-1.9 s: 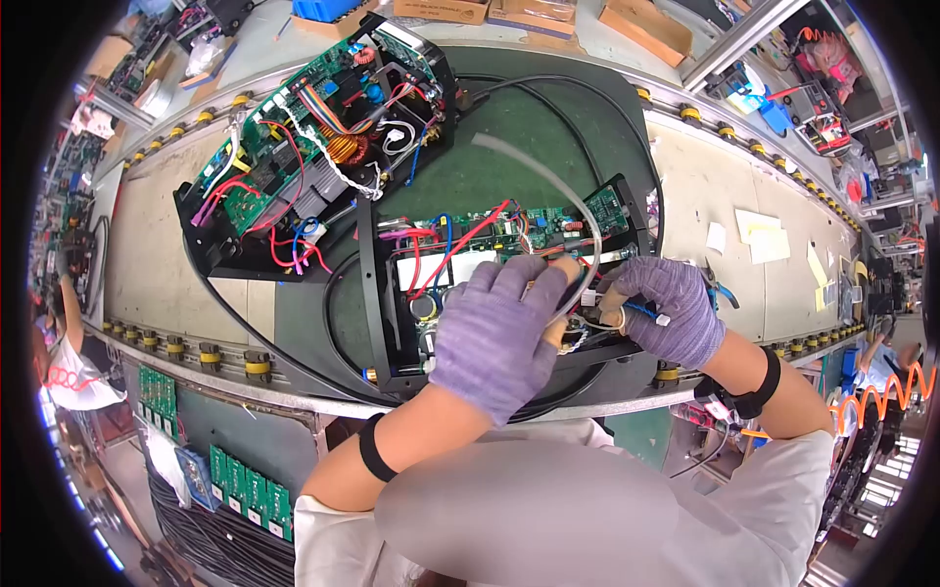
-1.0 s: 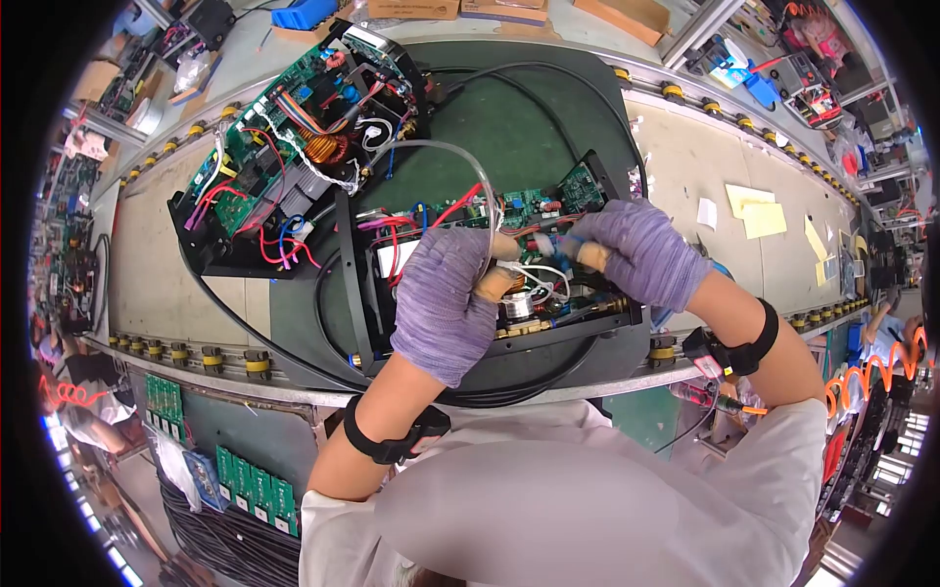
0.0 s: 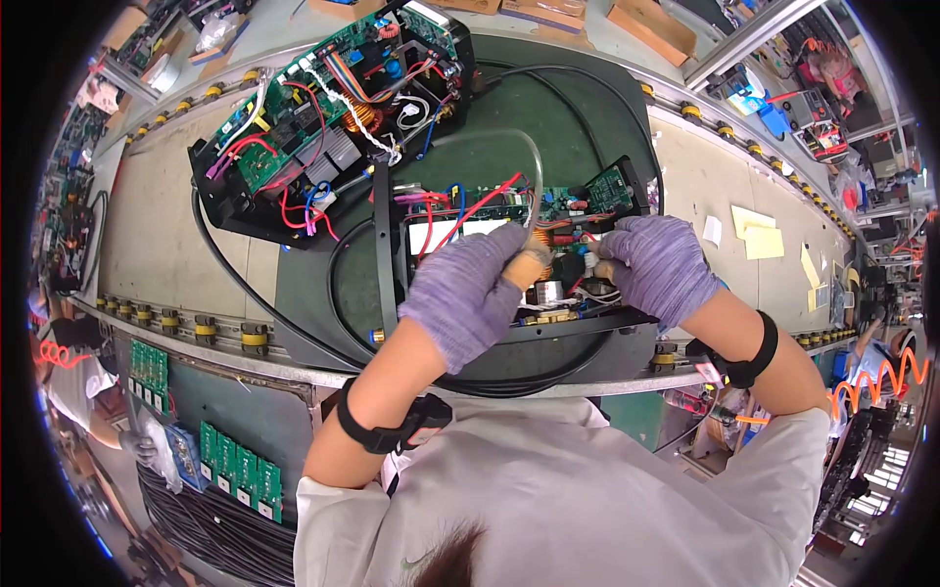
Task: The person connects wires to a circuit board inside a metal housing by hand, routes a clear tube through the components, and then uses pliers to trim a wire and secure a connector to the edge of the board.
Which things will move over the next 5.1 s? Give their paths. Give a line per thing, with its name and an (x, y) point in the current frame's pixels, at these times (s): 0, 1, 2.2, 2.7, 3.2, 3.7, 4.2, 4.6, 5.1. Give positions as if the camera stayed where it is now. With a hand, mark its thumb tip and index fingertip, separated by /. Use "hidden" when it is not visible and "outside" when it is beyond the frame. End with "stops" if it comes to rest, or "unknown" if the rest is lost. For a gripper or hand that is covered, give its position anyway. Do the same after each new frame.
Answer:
clear plastic tube: (535, 154) (545, 151) (537, 160) (530, 166) (519, 166) (580, 184) (575, 187) (531, 158) (541, 145)
multicolored ribbon cable: (566, 223) hidden hidden (619, 237) (563, 226) (576, 223) (588, 221) (577, 200) (559, 172)
left hand: (523, 263)/(528, 251) (490, 292)/(488, 277) (492, 290)/(488, 276) (499, 289)/(493, 277) (520, 280)/(524, 266) (577, 263)/(572, 240) (581, 257)/(565, 233) (561, 236)/(536, 200) (477, 313)/(452, 277)
right hand: (604, 267)/(603, 252) (610, 274)/(608, 263) (595, 254)/(595, 245) (647, 245)/(646, 225) (601, 260)/(588, 244) (600, 256)/(600, 228) (617, 254)/(612, 233) (617, 242)/(612, 226) (599, 213)/(593, 202)

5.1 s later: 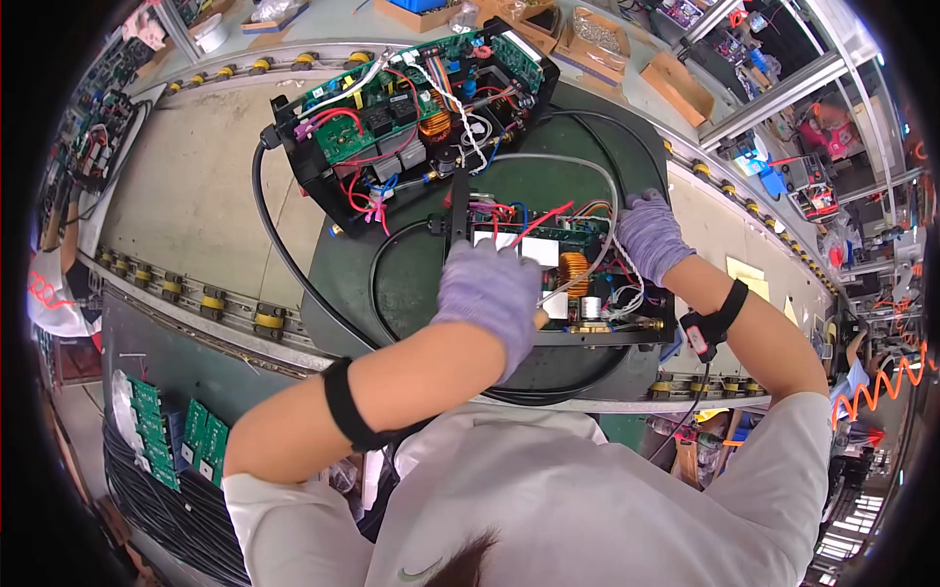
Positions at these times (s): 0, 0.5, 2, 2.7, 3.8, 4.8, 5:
clear plastic tube: (611, 182) (585, 173) (578, 198) (508, 215) (515, 211) (517, 225) (543, 220)
twisted white wire: (632, 273) (632, 295) (618, 296) (635, 267) (644, 258) (639, 269) (639, 269)
left hand: (536, 315)/(516, 281) (581, 294)/(617, 254) (612, 281)/(591, 275) (538, 308)/(534, 274) (539, 312)/(530, 281) (540, 307)/(555, 281) (536, 313)/(559, 301)
right hand: (627, 248)/(621, 238) (629, 249)/(623, 231) (629, 285)/(625, 267) (626, 249)/(624, 245) (615, 257)/(617, 247) (717, 280)/(719, 254) (709, 316)/(715, 286)

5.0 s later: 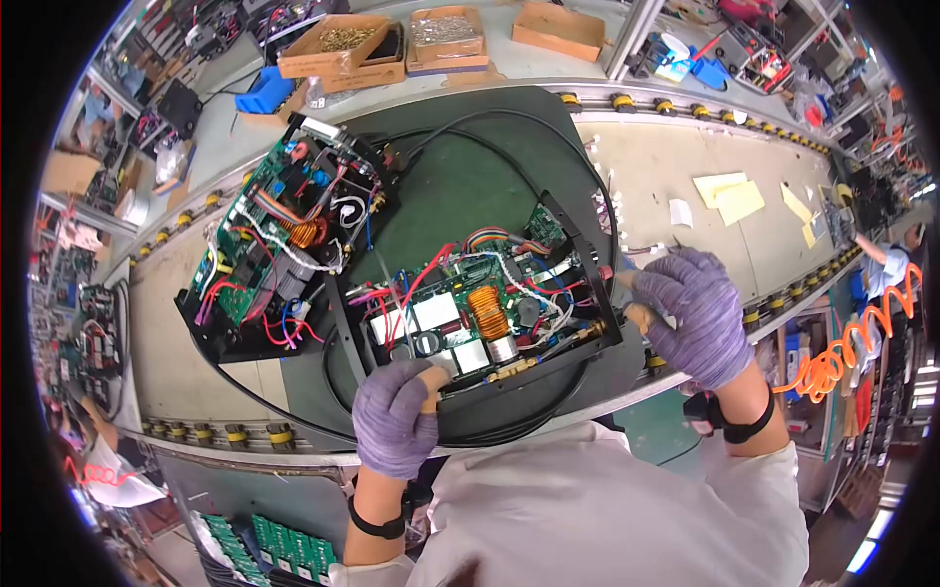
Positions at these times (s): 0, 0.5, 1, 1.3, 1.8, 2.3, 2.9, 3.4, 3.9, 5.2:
clear plastic tube: (397, 301) (397, 302) (402, 307) (408, 304) (424, 299) (417, 302) (430, 288) (434, 294) (439, 290) (468, 249)
twisted white wire: (536, 295) (536, 295) (484, 340) (546, 274) stops
left hand: (431, 388)/(438, 375) (424, 380)/(415, 363) (426, 381)/(423, 366) (423, 382)/(421, 365) (427, 373)/(427, 356) (426, 374)/(427, 356) (539, 404)/(509, 372) (520, 404)/(487, 384) (511, 401)/(492, 388) (426, 420)/(417, 409)
right hand: (638, 311)/(629, 275) (617, 319)/(614, 285) (564, 416)/(514, 391) (592, 347)/(569, 314) (661, 266)/(657, 257) (650, 268)/(641, 258) (551, 407)/(536, 399) (546, 405)/(521, 385) (538, 393)/(525, 375) (528, 264)/(530, 254)

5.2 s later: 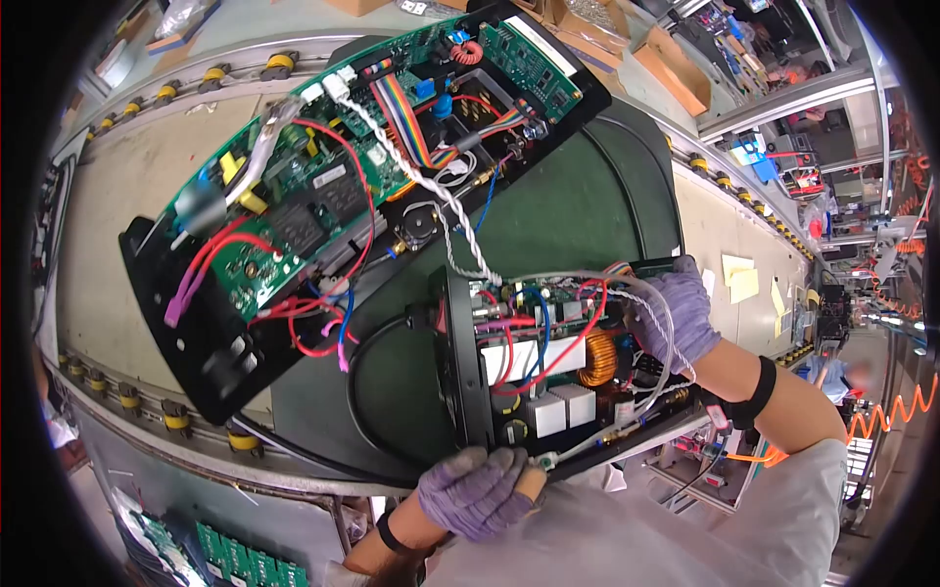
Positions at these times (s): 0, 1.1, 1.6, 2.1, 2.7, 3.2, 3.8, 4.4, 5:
black metal housing with circuit board: (566, 360) (566, 360) (566, 360) (576, 349) (605, 333) (593, 341) (582, 336) stops
clear plastic tube: (667, 316) (653, 316) (635, 326) (635, 326) (635, 326) (532, 511) (531, 450) (604, 474) (554, 458)
left hand: (531, 482)/(526, 471) (520, 479)/(523, 466) (527, 488)/(528, 474) (511, 385)/(447, 375) (497, 428)/(447, 413) (484, 499)/(479, 498) (589, 501)/(590, 485) (664, 489)/(657, 473) (620, 469)/(621, 458)
right hand: (631, 313)/(631, 301) (636, 322)/(625, 305) (728, 349)/(730, 322) (680, 305)/(671, 286) (735, 367)/(757, 302) (695, 421)/(746, 371) (658, 529)/(658, 505) (685, 477)/(688, 466) (660, 342)/(658, 340)

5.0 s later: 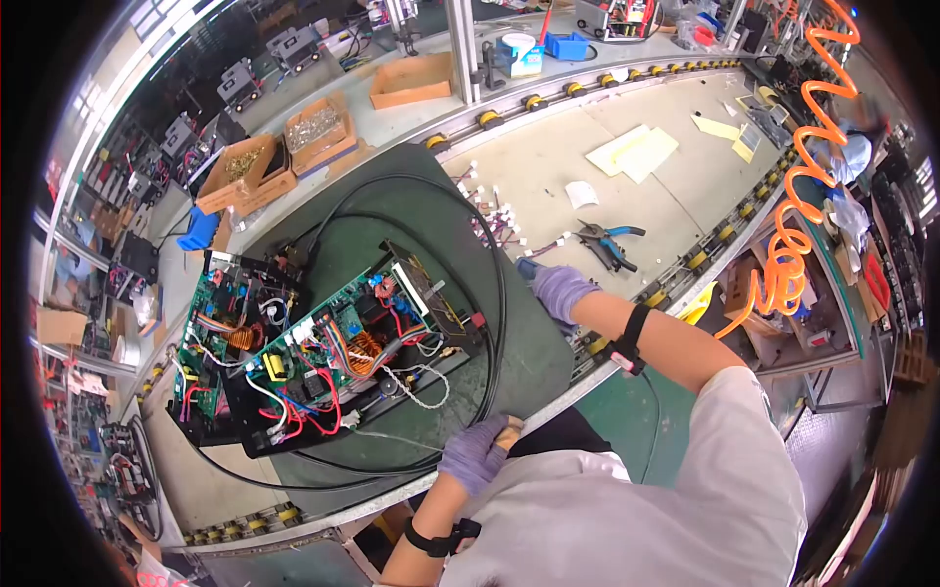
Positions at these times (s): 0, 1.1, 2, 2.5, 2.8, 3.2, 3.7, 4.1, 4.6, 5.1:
clear plastic tube: (433, 448) (419, 440) (414, 444) (406, 440) (402, 445) (395, 443) stops
blue-handled pliers: (608, 236) (608, 236) (608, 236) (608, 236) (608, 236) (604, 246) (631, 226) (604, 343) (487, 422) (487, 427)
left hand: (513, 435)/(515, 424) (497, 419)/(505, 408) (481, 420)/(491, 402) (481, 409)/(476, 402) (478, 425)/(475, 413) (457, 428)/(461, 413) (441, 423)/(437, 409) (440, 424)/(436, 414) (432, 438)/(425, 422) (430, 441)/(424, 426)
right hand: (530, 291)/(540, 289) (565, 284)/(562, 274) (502, 419)/(469, 403) (541, 355)/(529, 325) (631, 274)/(622, 215) (626, 279)/(630, 242) (631, 260)/(637, 247) (579, 390)/(576, 338) (515, 427)/(490, 385) (509, 432)/(490, 393)

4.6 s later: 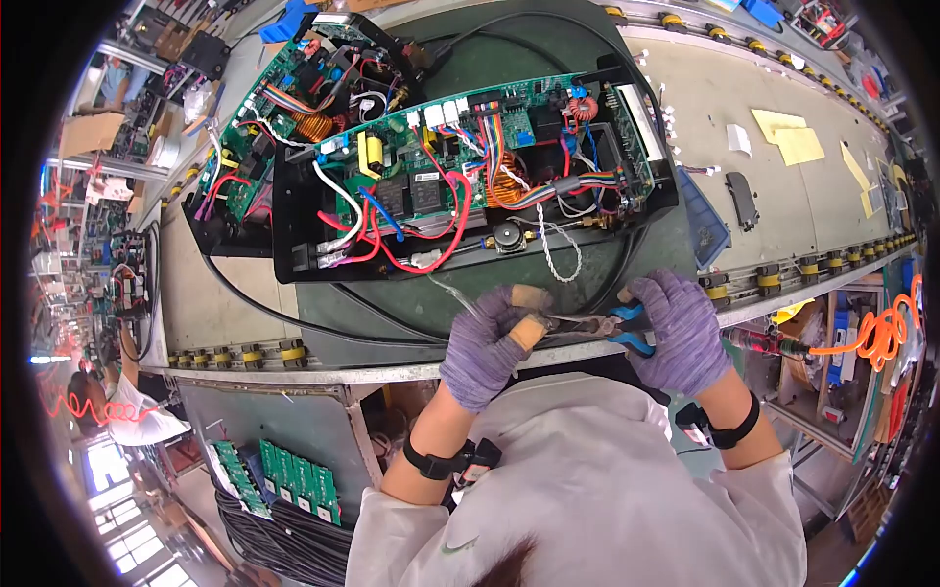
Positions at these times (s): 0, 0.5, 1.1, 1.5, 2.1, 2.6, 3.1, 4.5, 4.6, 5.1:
clear plastic tube: (470, 307) (466, 308) (462, 302) (451, 288) (449, 312) (457, 310) (454, 313) (449, 310) (449, 309) (450, 289)
blue-handled pliers: (605, 326) (596, 330) (585, 321) (598, 351) (583, 328) (582, 329) (579, 323) (575, 333) (575, 331) (599, 320)
left hand: (545, 322)/(539, 298) (539, 325)/(536, 302) (522, 314)/(519, 288) (512, 322)/(491, 300) (514, 322)/(506, 301) (518, 317)/(511, 297) (514, 314)/(502, 293) (508, 322)/(506, 304) (507, 322)/(507, 302) (495, 297)/(511, 288)
right hand: (631, 344)/(634, 284) (620, 347)/(620, 293) (616, 337)/(614, 290) (630, 412)/(597, 373) (617, 353)/(616, 293) (619, 349)/(620, 302) (615, 343)/(614, 292) (605, 350)/(602, 304) (606, 349)/(602, 304) (609, 371)/(596, 325)

